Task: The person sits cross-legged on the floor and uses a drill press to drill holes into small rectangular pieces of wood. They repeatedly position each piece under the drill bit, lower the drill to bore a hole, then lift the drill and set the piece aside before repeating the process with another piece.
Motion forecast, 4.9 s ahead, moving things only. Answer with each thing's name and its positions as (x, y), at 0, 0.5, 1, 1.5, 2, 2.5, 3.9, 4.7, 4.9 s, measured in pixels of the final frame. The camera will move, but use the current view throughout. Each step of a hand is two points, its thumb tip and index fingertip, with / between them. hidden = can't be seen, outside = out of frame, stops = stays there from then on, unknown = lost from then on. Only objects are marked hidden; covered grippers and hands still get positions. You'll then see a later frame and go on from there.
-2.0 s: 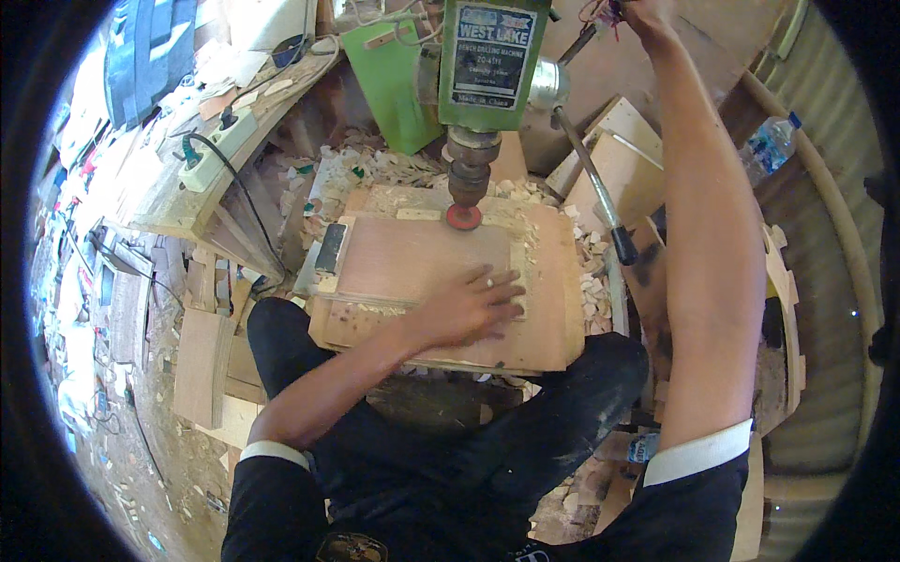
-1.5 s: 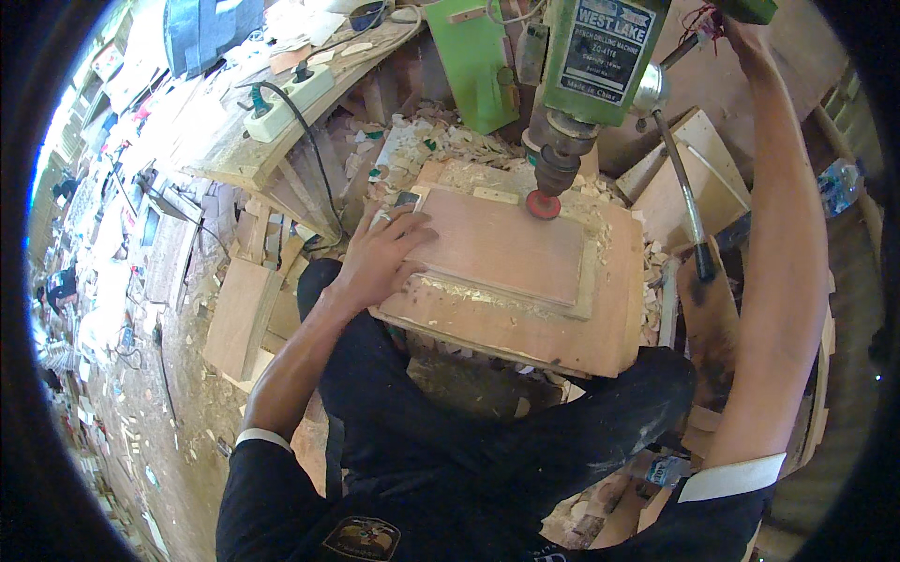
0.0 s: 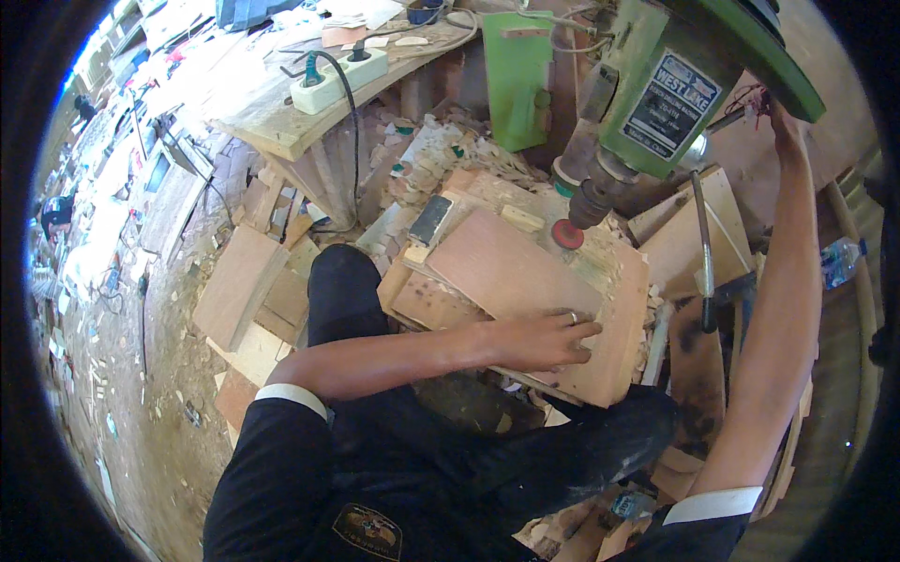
stack of rectangular plywood pieces: (512, 278) (508, 329) (514, 309) (542, 285) (535, 322) (496, 307) (515, 267) (506, 260) (509, 262)
left hand: (558, 376)/(581, 359) (548, 445)/(566, 430) (599, 433)/(611, 419) (629, 375)/(655, 351) (563, 366)/(582, 352) (532, 349)/(541, 332) (528, 320)/(549, 296) (562, 339)/(574, 325) (562, 336)/(578, 324)

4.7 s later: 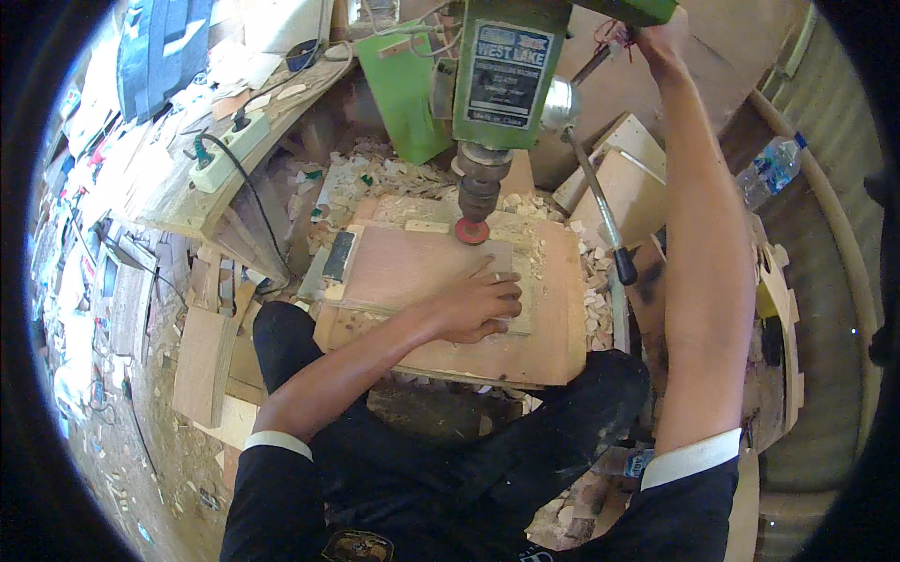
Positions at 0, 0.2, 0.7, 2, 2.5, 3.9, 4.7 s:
left hand: (502, 331)/(510, 314) (501, 328)/(514, 312) (379, 308)/(393, 277) (502, 325)/(511, 314) (501, 326)/(512, 314) (504, 323)/(511, 313) (537, 307)/(544, 290)
right hand: outside/(640, 7) outside outside (680, 175)/(689, 194) (627, 241)/(636, 243) (605, 242)/(609, 232) (666, 8)/(670, 22)

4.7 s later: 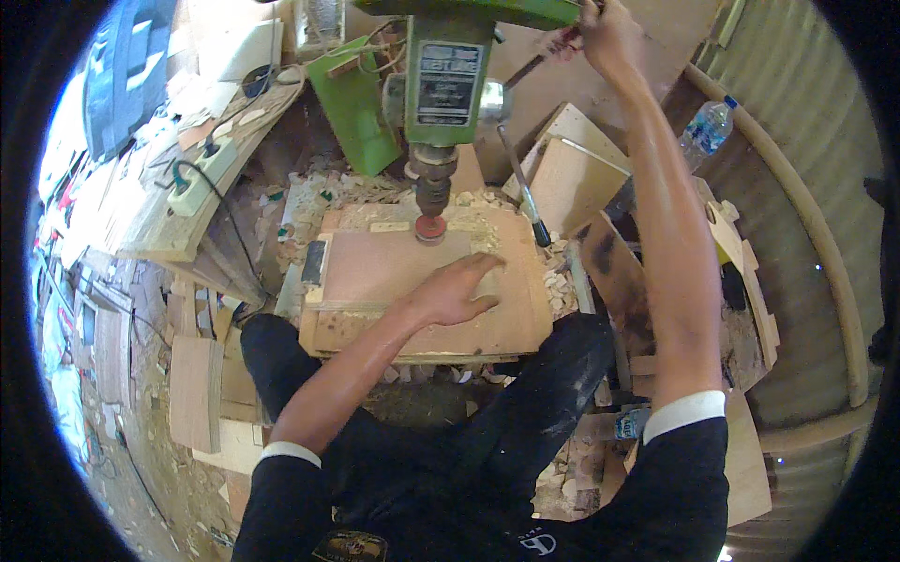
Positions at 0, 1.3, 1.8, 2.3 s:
left hand: (499, 284)/(503, 268) (588, 205)/(596, 194) (595, 201)/(596, 196) (600, 199)/(598, 194)
right hand: (585, 5)/(590, 16) (681, 310)/(674, 308) (495, 228)/(492, 238) (495, 245)/(509, 243)

